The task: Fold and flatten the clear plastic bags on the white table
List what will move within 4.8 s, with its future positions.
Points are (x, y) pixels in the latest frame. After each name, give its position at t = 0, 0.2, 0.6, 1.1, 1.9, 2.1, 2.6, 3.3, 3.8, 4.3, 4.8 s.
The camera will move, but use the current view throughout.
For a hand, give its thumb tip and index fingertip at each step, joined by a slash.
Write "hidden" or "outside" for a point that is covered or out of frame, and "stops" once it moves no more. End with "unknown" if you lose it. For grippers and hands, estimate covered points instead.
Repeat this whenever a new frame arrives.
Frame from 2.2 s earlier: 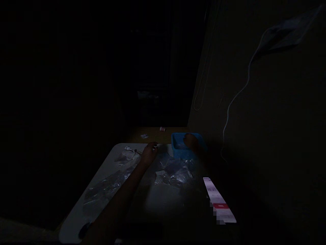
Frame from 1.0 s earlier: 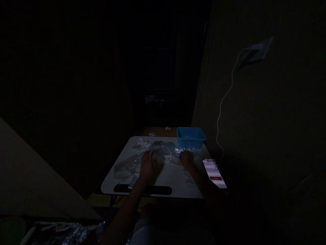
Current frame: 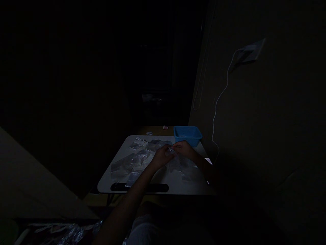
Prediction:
large clear plastic bag: (174, 158) (172, 160) (170, 167) (173, 174) (168, 174) (169, 172) (173, 171) (174, 161) (175, 166) (170, 169) (175, 177)
left hand: (171, 153)/(171, 148) (168, 152)/(167, 156) (164, 155)/(163, 158) (162, 162)/(159, 165) (160, 161)/(159, 163) (162, 163)/(160, 159) (159, 166)/(160, 162) (168, 147)/(168, 150) (163, 169)/(162, 173) (158, 168)/(159, 174) (169, 181)/(168, 171)
right hand: (172, 147)/(171, 150) (174, 149)/(174, 149) (176, 161)/(177, 163) (180, 159)/(180, 161) (177, 165)/(177, 166) (179, 162)/(177, 162) (185, 160)/(183, 163) (182, 168)/(184, 167) (176, 148)/(176, 150) (178, 159)/(173, 156) (184, 183)/(177, 182)

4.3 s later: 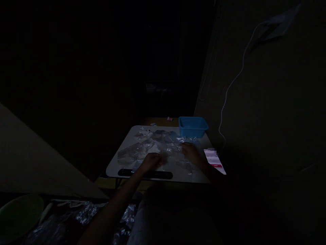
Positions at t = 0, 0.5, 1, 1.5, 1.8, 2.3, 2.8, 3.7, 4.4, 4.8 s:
large clear plastic bag: (174, 159) (179, 166) (180, 170) (182, 169) (182, 169) (184, 170) (184, 171) (187, 172) (182, 170) (183, 168)
left hand: (162, 157)/(163, 163) (173, 169)/(172, 160) (177, 171)/(176, 161) (183, 176)/(184, 166) (183, 175)/(184, 165) (185, 177)/(185, 167) (186, 177)/(186, 169) (183, 170)/(185, 160) (167, 179)/(173, 175) (170, 178)/(175, 176)
right hand: (182, 149)/(177, 146) (188, 172)/(181, 171) (190, 165)/(185, 161) (190, 153)/(188, 152) (191, 152)/(186, 147) (184, 162)/(176, 159) (176, 159)/(169, 157) (207, 181)/(196, 170) (196, 179)/(190, 176) (196, 178)/(192, 176)

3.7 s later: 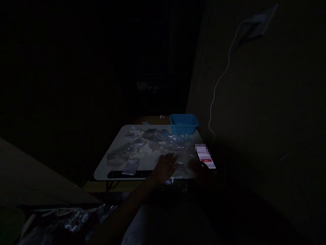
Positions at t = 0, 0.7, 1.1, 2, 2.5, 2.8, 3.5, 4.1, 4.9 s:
large clear plastic bag: (179, 169) (174, 168) (175, 166) (173, 162) stops
left hand: (175, 167)/(177, 157) (159, 177)/(165, 173) (162, 177)/(167, 174) (159, 166)/(161, 168) unknown
right hand: (198, 176)/(187, 167) (188, 175)/(182, 173) (188, 174)/(184, 173) (186, 168)/(183, 167) (185, 159)/(182, 161) (185, 159)/(182, 156) (185, 160)/(185, 152) (173, 172)/(174, 161) (177, 164)/(179, 155)

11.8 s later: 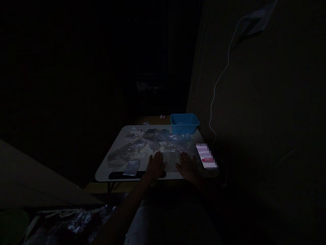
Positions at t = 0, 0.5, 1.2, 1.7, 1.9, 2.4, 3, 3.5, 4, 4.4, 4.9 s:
large clear plastic bag: (171, 162) (172, 162) (172, 163) (172, 164) (172, 164) (172, 164) (174, 156) (171, 164) (170, 164) (172, 165) (174, 163)
left hand: (165, 162)/(164, 154) (168, 164)/(166, 154) (164, 180)/(166, 166) (162, 179)/(165, 167) (170, 179)/(174, 170) (164, 176)/(168, 169) (166, 155)/(167, 160) (166, 159)/(167, 158) (163, 163)/(165, 160) (161, 162)/(163, 161) (165, 161)/(167, 155)
right hand: (176, 163)/(178, 154) (176, 162)/(179, 153) (178, 181)/(176, 165) (179, 178)/(175, 176) (177, 177)/(173, 177) (176, 176)/(174, 177) (183, 158)/(179, 154) (177, 159)/(176, 160) (177, 159)/(176, 160) (180, 161)/(179, 161) (184, 155)/(180, 152)

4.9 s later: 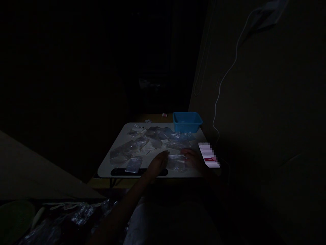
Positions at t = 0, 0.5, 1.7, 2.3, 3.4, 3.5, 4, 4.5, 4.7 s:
large clear plastic bag: (176, 162) (172, 162) (173, 159) (172, 151) (174, 160) (173, 162) (174, 160) (174, 161) (171, 163)
left hand: (166, 160)/(169, 153) (169, 167)/(169, 157) (167, 161)/(168, 158) (168, 155)/(169, 155) (167, 157)/(170, 156) (167, 158)/(170, 158) (165, 157)/(169, 154) (169, 165)/(171, 157) (169, 166)/(171, 156)
right hand: (186, 154)/(182, 151) (169, 167)/(169, 157) (178, 161)/(175, 154) (182, 146)/(179, 146) (180, 158)/(176, 158) (180, 158)/(176, 157) (179, 158)/(177, 153) (179, 158)/(175, 151) (170, 165)/(168, 156)

